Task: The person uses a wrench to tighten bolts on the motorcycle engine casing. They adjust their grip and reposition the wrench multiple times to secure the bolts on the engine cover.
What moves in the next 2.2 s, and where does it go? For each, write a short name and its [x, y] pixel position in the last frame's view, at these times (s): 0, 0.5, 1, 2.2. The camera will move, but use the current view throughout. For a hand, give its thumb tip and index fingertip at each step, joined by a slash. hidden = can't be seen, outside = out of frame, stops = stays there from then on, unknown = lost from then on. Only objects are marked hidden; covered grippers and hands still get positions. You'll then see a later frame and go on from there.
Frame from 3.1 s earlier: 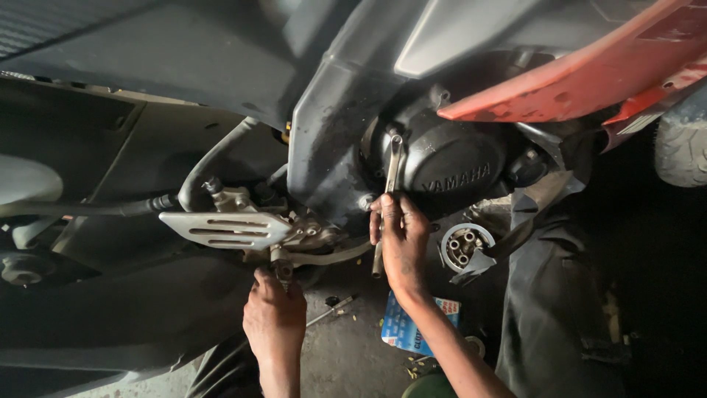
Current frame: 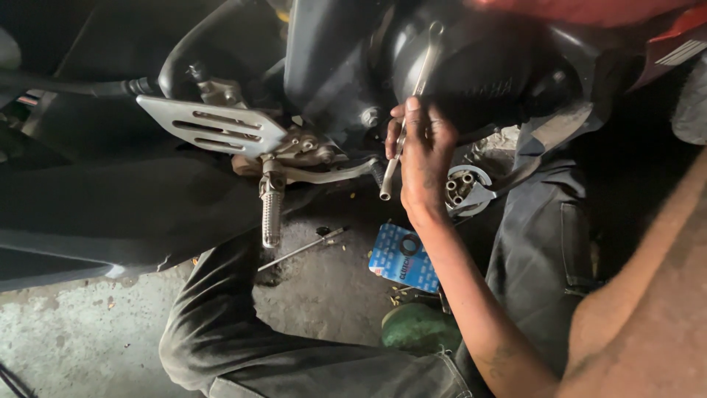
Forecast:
silver offset ring wrench: [411, 111] [405, 114] [401, 98] [399, 90]
right hand: [412, 100]/[395, 117] [409, 101]/[392, 120] [394, 98]/[376, 122] [418, 67]/[393, 83]

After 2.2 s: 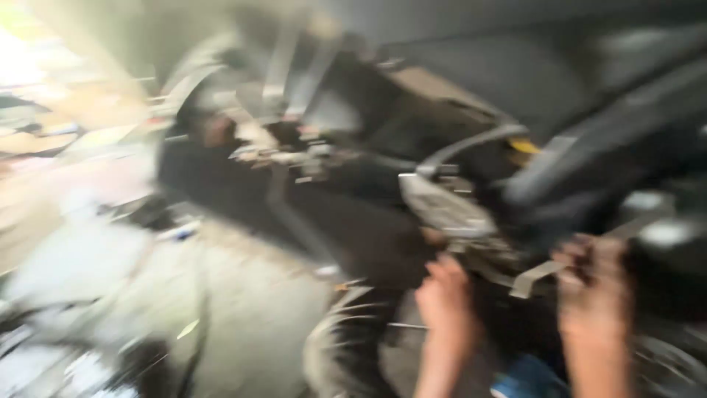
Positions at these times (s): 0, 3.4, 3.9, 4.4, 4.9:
left hand: [459, 286]/[445, 267] [469, 277]/[452, 259] [473, 265]/[456, 253] [527, 271]/[500, 249] [447, 268]/[423, 240]

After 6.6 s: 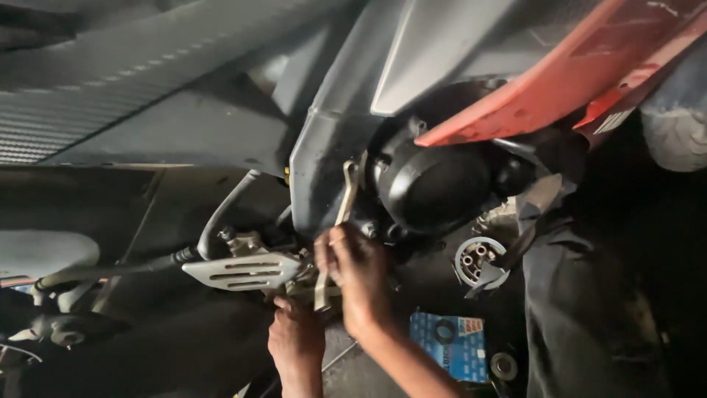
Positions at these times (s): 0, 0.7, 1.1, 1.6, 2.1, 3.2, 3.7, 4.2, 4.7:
silver offset ring wrench: [336, 234] [382, 231] [379, 231] [356, 244] [384, 231] [368, 226] [320, 222] [384, 222] [369, 228]
left hand: [309, 311]/[279, 300] [301, 310]/[286, 314] [300, 310]/[287, 314] [310, 309]/[287, 311] [309, 305]/[289, 305] [306, 304]/[295, 307] [370, 230]/[357, 226] [305, 300]/[292, 306] [303, 301]/[289, 307]
right hand: [333, 228]/[320, 250] [382, 221]/[371, 233] [380, 217]/[374, 231] [369, 210]/[377, 229] [383, 226]/[375, 246] [378, 207]/[361, 224] [368, 191]/[351, 199] [383, 210]/[372, 232] [376, 209]/[359, 234]

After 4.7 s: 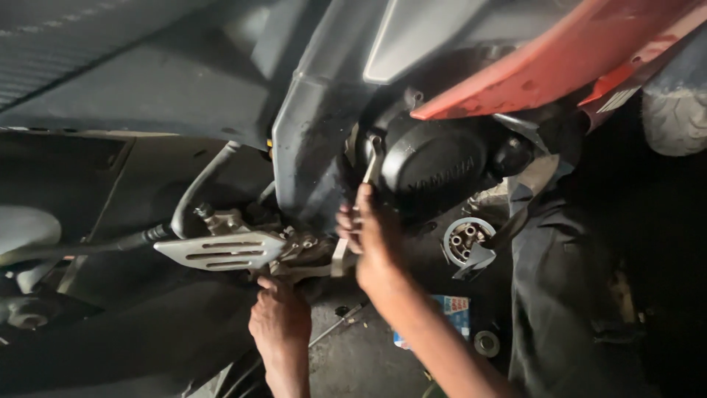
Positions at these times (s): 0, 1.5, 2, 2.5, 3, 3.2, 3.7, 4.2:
silver offset ring wrench: [357, 207] [375, 208] [359, 207] [320, 199] [370, 205] [363, 207] [371, 206] [351, 209]
right hand: [365, 186]/[346, 213] [374, 191]/[363, 220] [365, 185]/[353, 215] [367, 164]/[355, 191] [370, 187]/[360, 220] [370, 186]/[358, 215] [373, 187]/[366, 220] [364, 182]/[347, 211]

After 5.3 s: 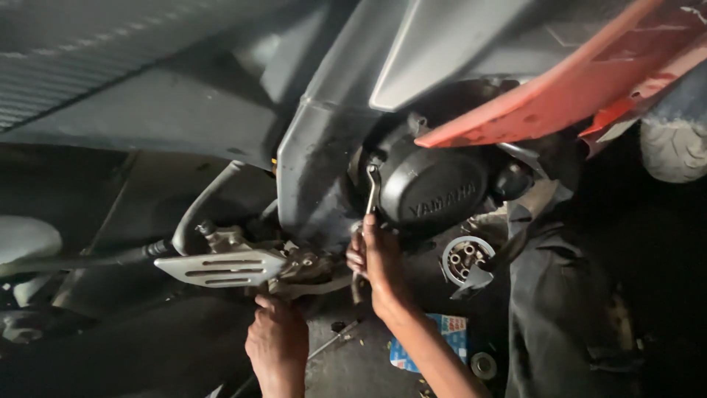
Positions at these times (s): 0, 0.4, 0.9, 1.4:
silver offset ring wrench: [366, 232] [379, 226] stops
right hand: [366, 216]/[360, 242] [380, 216]/[368, 242] [379, 215]/[371, 244] [379, 210]/[369, 240]

